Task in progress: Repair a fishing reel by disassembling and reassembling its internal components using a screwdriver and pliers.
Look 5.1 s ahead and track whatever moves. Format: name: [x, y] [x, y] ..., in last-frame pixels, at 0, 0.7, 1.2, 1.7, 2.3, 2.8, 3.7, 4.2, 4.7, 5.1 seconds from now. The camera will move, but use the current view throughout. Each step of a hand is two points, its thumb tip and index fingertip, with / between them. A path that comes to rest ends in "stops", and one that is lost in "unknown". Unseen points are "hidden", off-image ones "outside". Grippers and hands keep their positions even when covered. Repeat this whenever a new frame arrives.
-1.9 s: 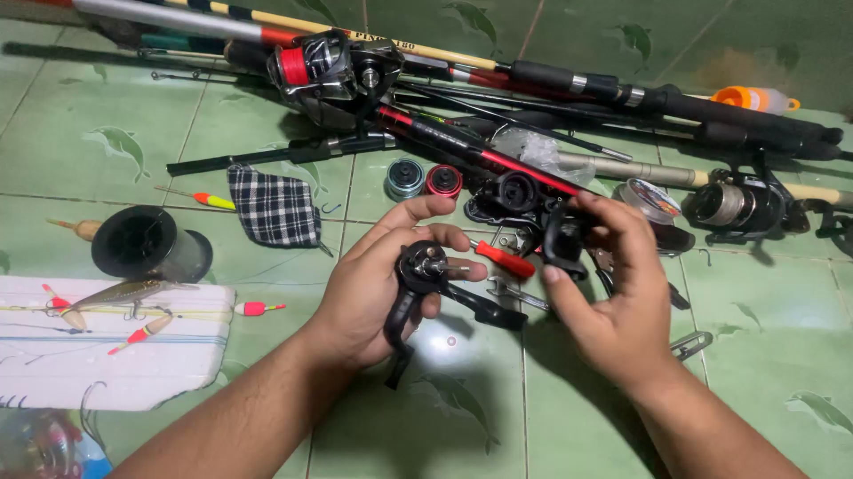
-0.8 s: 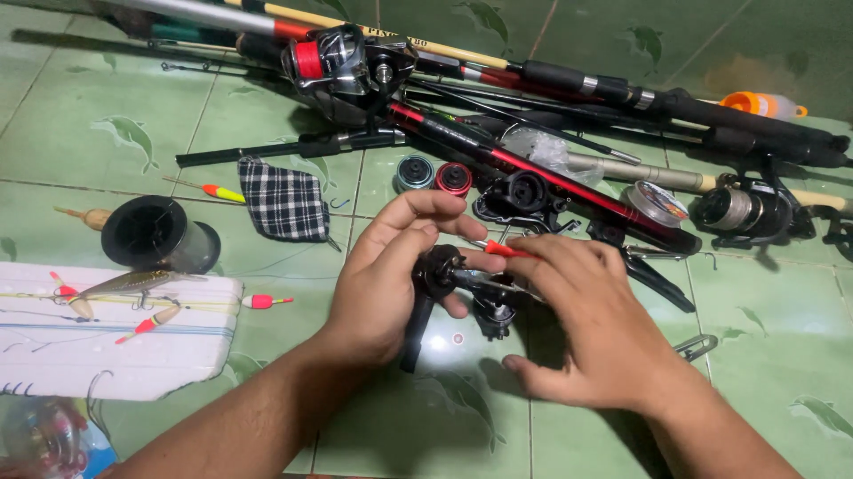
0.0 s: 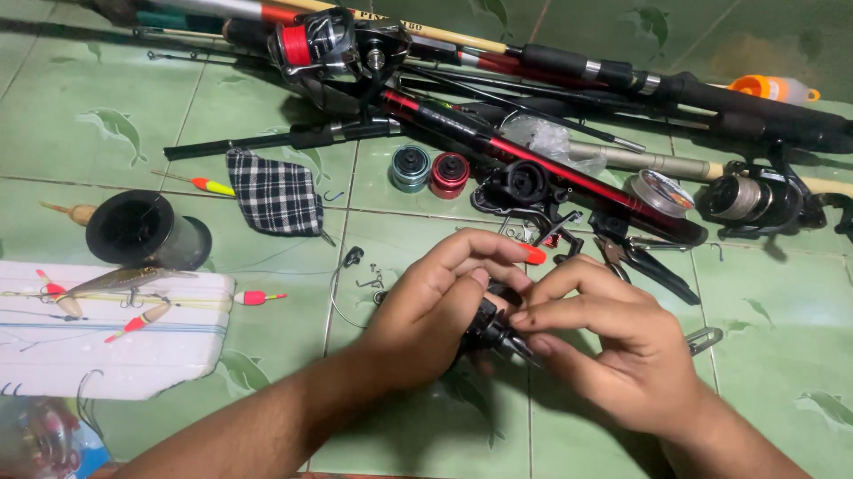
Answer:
black spinning reel body with crank handle: [482, 326] [487, 334] [486, 331] [476, 313] [475, 309] [492, 324] [506, 321] [511, 314] [533, 323] [542, 319]
thin strand of fishing line: hidden hidden hidden [557, 341] [570, 322] [594, 303] [602, 245] [609, 245] [625, 247] [630, 247]
left hand: [483, 278]/[525, 255] [487, 293]/[525, 246] [485, 288]/[519, 243] [471, 267]/[499, 230] [466, 255]/[491, 232] [495, 281]/[523, 252] [509, 354]/[529, 258] [520, 344]/[523, 255] [540, 361]/[539, 326] [541, 358]/[547, 325]
right hand: [535, 347]/[519, 330] [525, 350]/[528, 347] [533, 349]/[533, 344] [565, 352]/[559, 350] [584, 334]/[577, 332] [615, 305]/[604, 300] [649, 262]/[634, 264] [664, 263]/[643, 265] [673, 267]/[655, 270] [680, 269]/[661, 268]

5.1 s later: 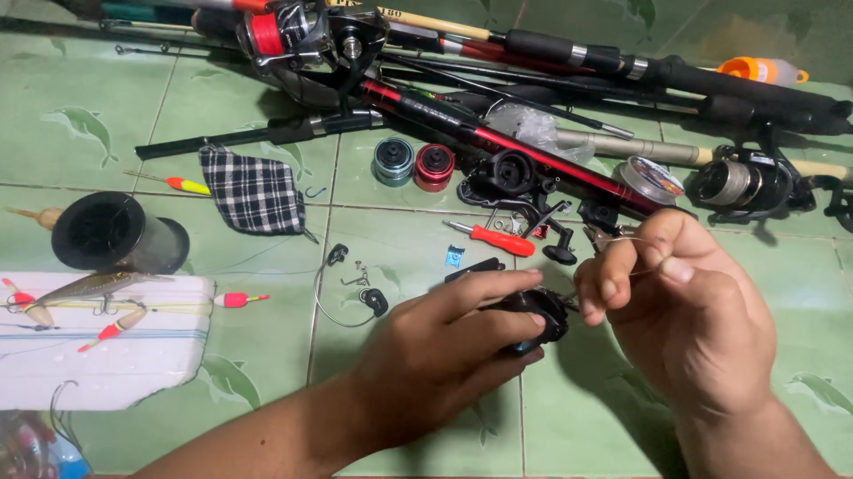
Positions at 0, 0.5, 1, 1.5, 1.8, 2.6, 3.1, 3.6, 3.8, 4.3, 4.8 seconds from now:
black spinning reel body with crank handle: [530, 319] [530, 325] [547, 357] [523, 314] [506, 281] [470, 249] [516, 293] [493, 279] [433, 212] [297, 118] [244, 97]
thin strand of fishing line: [621, 241] [640, 230] [640, 250] [596, 251] [587, 274] [546, 311] [608, 251] [643, 171] [639, 170] [464, 228] [360, 203]
left hand: [531, 359]/[535, 326] [528, 360]/[523, 326] [543, 396]/[556, 358] [511, 338]/[522, 298] [488, 306]/[494, 264] [473, 284]/[464, 237] [515, 328]/[515, 293] [481, 305]/[486, 262] [430, 238]/[419, 195] [282, 145]/[275, 109] [220, 119]/[218, 82]
right hand: [673, 264]/[653, 263] [683, 247]/[667, 250] [676, 268]/[652, 267] [614, 250]/[613, 248] [584, 279]/[581, 271] [557, 321]/[556, 315] [629, 272]/[632, 261] [659, 184]/[652, 187] [657, 185]/[648, 183] [481, 235]/[465, 224] [373, 210]/[370, 195]

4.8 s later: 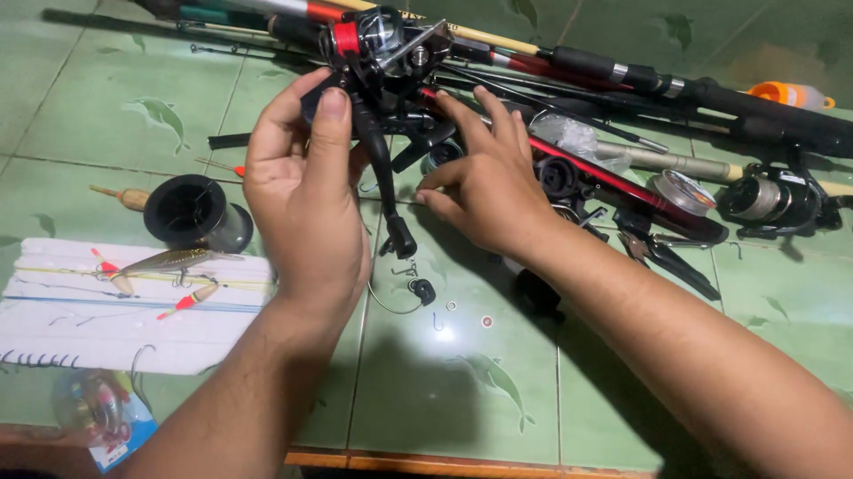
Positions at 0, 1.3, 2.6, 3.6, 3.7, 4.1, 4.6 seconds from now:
black spinning reel body with crank handle: [349, 90] [560, 265] [584, 182] [597, 178] [599, 182] [594, 184] [585, 185]
left hand: [331, 109]/[327, 77] [535, 270]/[550, 244] [561, 297]/[550, 295] [560, 292]/[546, 275] [576, 309]/[558, 287] [507, 216]/[496, 200] [578, 318]/[557, 291]
right hand: [427, 204]/[425, 190] [610, 307]/[624, 273] [609, 245]/[598, 260] [634, 247]/[617, 269] [626, 249]/[614, 271] [622, 253]/[612, 271] [617, 250]/[602, 263]

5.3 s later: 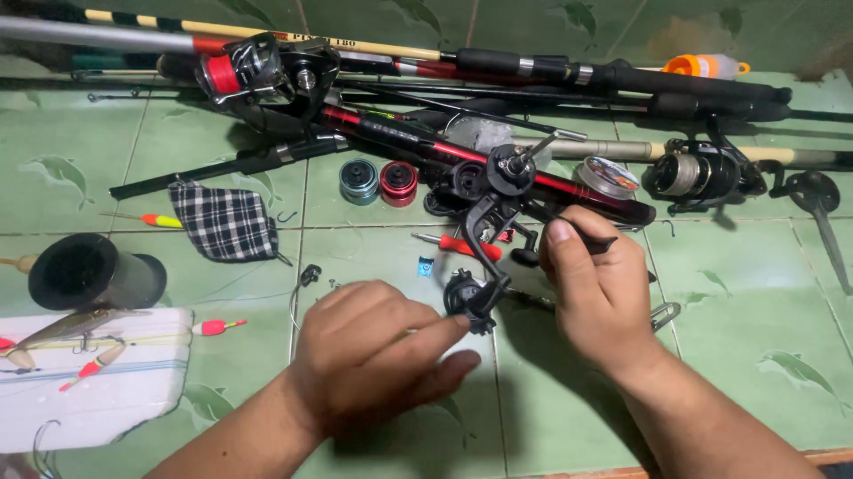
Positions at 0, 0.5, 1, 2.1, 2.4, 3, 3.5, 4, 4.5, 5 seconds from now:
black spinning reel body with crank handle: [508, 174] [499, 181] [476, 193] [492, 180] [480, 186] [472, 196] [491, 181] [474, 193] [460, 217] [470, 233]
left hand: [469, 346]/[460, 329] [442, 289]/[428, 261] [415, 277]/[402, 258] [457, 302]/[445, 280] [456, 308]/[433, 290] [465, 333]/[447, 317] [414, 262]/[400, 255] [397, 246]/[382, 236] [492, 356]/[467, 335] [413, 294]/[391, 293]
right hand: [556, 233]/[546, 261] [546, 240]/[539, 268] [520, 255]/[514, 269] [539, 241]/[531, 265] [523, 247]/[511, 261] [519, 250]/[510, 260] [538, 233]/[530, 262] [523, 242]/[513, 263] [520, 253]/[513, 278] [537, 254]/[544, 289]

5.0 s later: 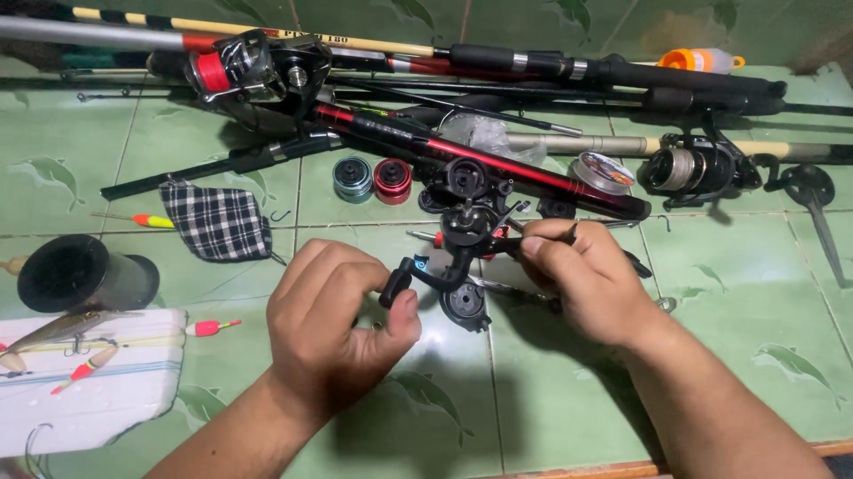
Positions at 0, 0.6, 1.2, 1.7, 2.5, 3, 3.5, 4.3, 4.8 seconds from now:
black spinning reel body with crank handle: [468, 228] [480, 240] [489, 340] [457, 315] [446, 286] [438, 273] [431, 268] [422, 259] [420, 255]
left hand: [410, 289]/[388, 288] [502, 415]/[471, 358] [486, 429]/[492, 308] [495, 394]/[437, 286] [430, 310]/[422, 276] [421, 295]/[413, 264] [410, 288]/[406, 258] [401, 278]/[396, 247] [399, 270]/[397, 242]
right hand: [535, 248]/[543, 283] [553, 232]/[577, 263] [507, 279]/[473, 295] [495, 300]/[475, 304] [505, 291]/[465, 308] [485, 296]/[477, 325] [555, 249]/[503, 242] [501, 248]/[491, 262] [502, 247]/[506, 284]

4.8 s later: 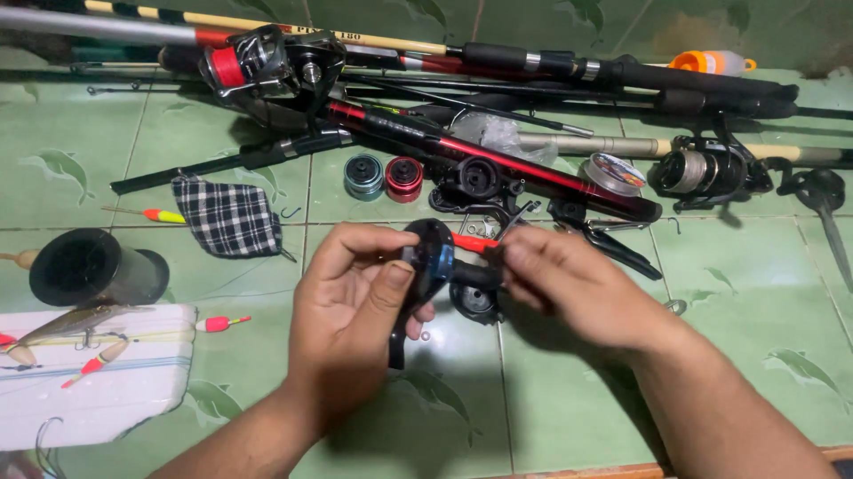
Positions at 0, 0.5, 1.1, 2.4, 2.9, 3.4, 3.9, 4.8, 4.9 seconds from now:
black spinning reel body with crank handle: [429, 258] [432, 260] [434, 261] [439, 256] [435, 256] [404, 239] [441, 263] [420, 246] [437, 260]
left hand: [409, 273]/[407, 245] [409, 273]/[413, 246] [410, 275]/[414, 250] [418, 269]/[424, 245] [410, 266]/[419, 245] [384, 244]/[389, 223] [419, 274]/[425, 250] [396, 255]/[402, 234] [418, 271]/[421, 250]
right hand: [510, 251]/[513, 287] [500, 313]/[507, 347] [519, 256]/[518, 299] [557, 221]/[539, 254] [518, 272]/[516, 296] [520, 316]/[512, 293] [528, 268]/[503, 242] [508, 265]/[483, 223] [535, 234]/[517, 193]

